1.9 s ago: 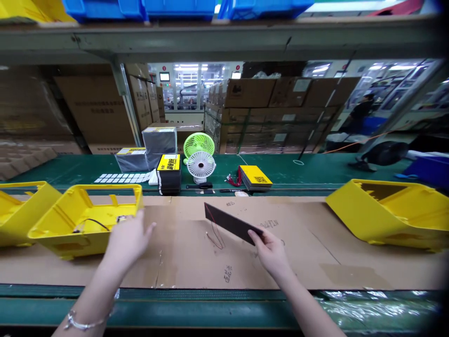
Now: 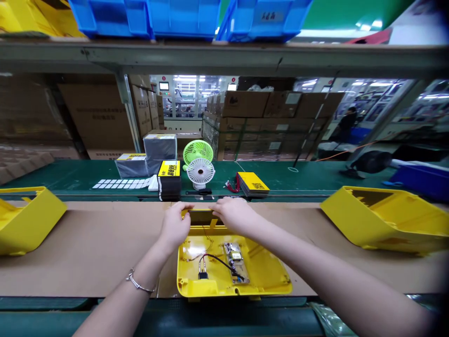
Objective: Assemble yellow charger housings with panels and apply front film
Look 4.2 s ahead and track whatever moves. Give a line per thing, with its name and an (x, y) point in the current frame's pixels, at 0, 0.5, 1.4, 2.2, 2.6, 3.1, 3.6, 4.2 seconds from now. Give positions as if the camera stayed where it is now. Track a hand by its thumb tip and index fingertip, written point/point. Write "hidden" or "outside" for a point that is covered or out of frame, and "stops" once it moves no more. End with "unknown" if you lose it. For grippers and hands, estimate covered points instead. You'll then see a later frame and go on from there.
yellow charger housing: (228, 257) (229, 260) (232, 265) (218, 237) (218, 237) (218, 236) (217, 237) (246, 238)
yellow QR code panel with wires: (205, 216) (202, 222) (216, 225) (224, 212) (221, 212) (221, 209) (229, 214) (229, 214)
yellow printed front film: (169, 168) (169, 168) (169, 168) (169, 168) (169, 168) (169, 168) (166, 177) (204, 261)
left hand: (188, 213)/(195, 207) (191, 207)/(193, 212) (183, 220)/(189, 218) (197, 207)/(193, 196) (192, 201)/(191, 200) (191, 192)/(189, 193) (165, 187)/(169, 183) (204, 216)/(197, 193)
right hand: (218, 213)/(213, 212) (203, 216)/(213, 218) (233, 215)/(228, 209) (235, 204)/(234, 199) (232, 205)/(228, 198) (231, 199)/(229, 198) (230, 199)/(227, 197) (237, 197)/(233, 196)

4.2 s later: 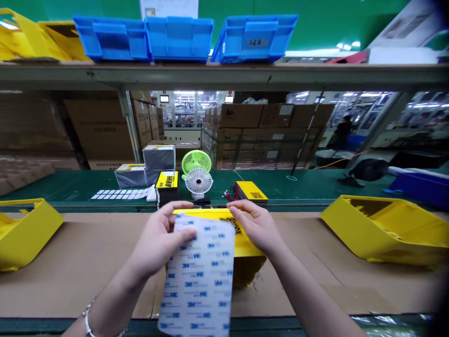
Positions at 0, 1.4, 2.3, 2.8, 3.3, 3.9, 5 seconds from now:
yellow charger housing: (242, 251) (217, 259) stops
yellow printed front film: (199, 276) (213, 279) (177, 243) (173, 238) (184, 246) (221, 231) (214, 228)
white 3M backing paper: (199, 276) (215, 279) (223, 269) hidden hidden hidden hidden
left hand: (197, 229)/(192, 205) (206, 257)/(229, 241) (157, 214)/(196, 205) (143, 206)/(178, 194) (152, 211)/(189, 197) (207, 267)/(211, 212) (208, 254)/(208, 217)
right hand: (231, 208)/(228, 207) (226, 247)/(225, 237) (273, 271)/(273, 279) unknown

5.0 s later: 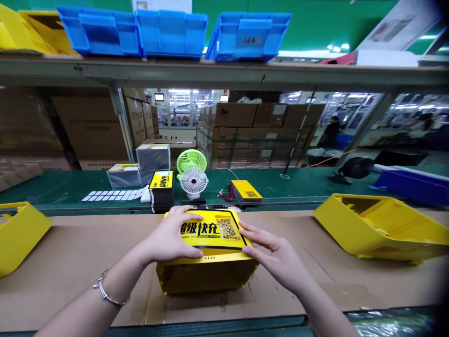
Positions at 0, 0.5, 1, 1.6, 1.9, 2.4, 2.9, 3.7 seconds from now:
yellow charger housing: (208, 264) (208, 264) (208, 264) (208, 264) (208, 264) (208, 264) (208, 254) (285, 226)
left hand: (202, 257)/(202, 219) (203, 257)/(203, 220) (200, 254)/(200, 216) (209, 240)/(198, 213) (194, 247)/(191, 214) (194, 250)/(192, 216) (161, 267)/(158, 240) (195, 278)/(197, 260)
right hand: (244, 247)/(239, 230) (245, 246)/(240, 232) (243, 248)/(237, 222) (213, 217)/(211, 206) (219, 234)/(217, 209) (216, 243)/(211, 214) (240, 269)/(234, 258) (265, 247)/(262, 233)

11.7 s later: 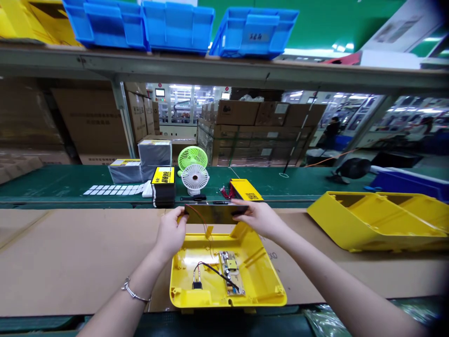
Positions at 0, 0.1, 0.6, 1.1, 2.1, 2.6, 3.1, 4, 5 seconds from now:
yellow charger housing: (226, 267) (226, 267) (228, 269) (228, 273) (223, 256) (214, 245) (214, 246) (214, 246) (196, 227)
yellow QR code panel with wires: (214, 214) (213, 215) (204, 228) (191, 232) (216, 212) (212, 224) (213, 221) (221, 222) (221, 222)
yellow printed front film: (163, 175) (163, 175) (163, 175) (163, 175) (163, 175) (163, 175) (163, 175) (161, 182) (209, 279)
left hand: (188, 215)/(193, 213) (188, 215)/(193, 213) (186, 222)/(195, 215) (187, 220)/(189, 225) (177, 220)/(186, 220) (191, 220)/(190, 204) (189, 208)/(189, 210) (150, 190)/(156, 189) (216, 252)/(219, 237)
right hand: (236, 215)/(232, 204) (233, 212)/(232, 186) (216, 219)/(219, 223) (192, 232)/(202, 234) (246, 214)/(241, 215) (231, 220)/(228, 212) (227, 211)/(226, 207) (226, 211)/(225, 206) (222, 231)/(223, 232)

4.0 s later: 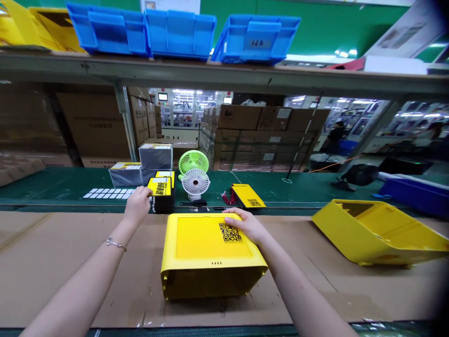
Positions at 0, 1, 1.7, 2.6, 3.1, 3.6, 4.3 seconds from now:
yellow charger housing: (213, 257) (193, 240) stops
yellow printed front film: (159, 187) (204, 304) (203, 290) (171, 252) (165, 243) (196, 265) (214, 233)
white 3M backing paper: hidden (205, 301) (204, 288) (224, 280) hidden hidden hidden
left hand: (148, 196)/(154, 194) (213, 269)/(217, 251) (188, 251)/(226, 252) (149, 220)/(192, 211) (136, 209)/(173, 196) (160, 224)/(188, 210) (207, 265)/(205, 220)
right hand: (226, 219)/(225, 214) (221, 245)/(221, 246) (227, 256)/(222, 245) (277, 282)/(273, 285) unknown

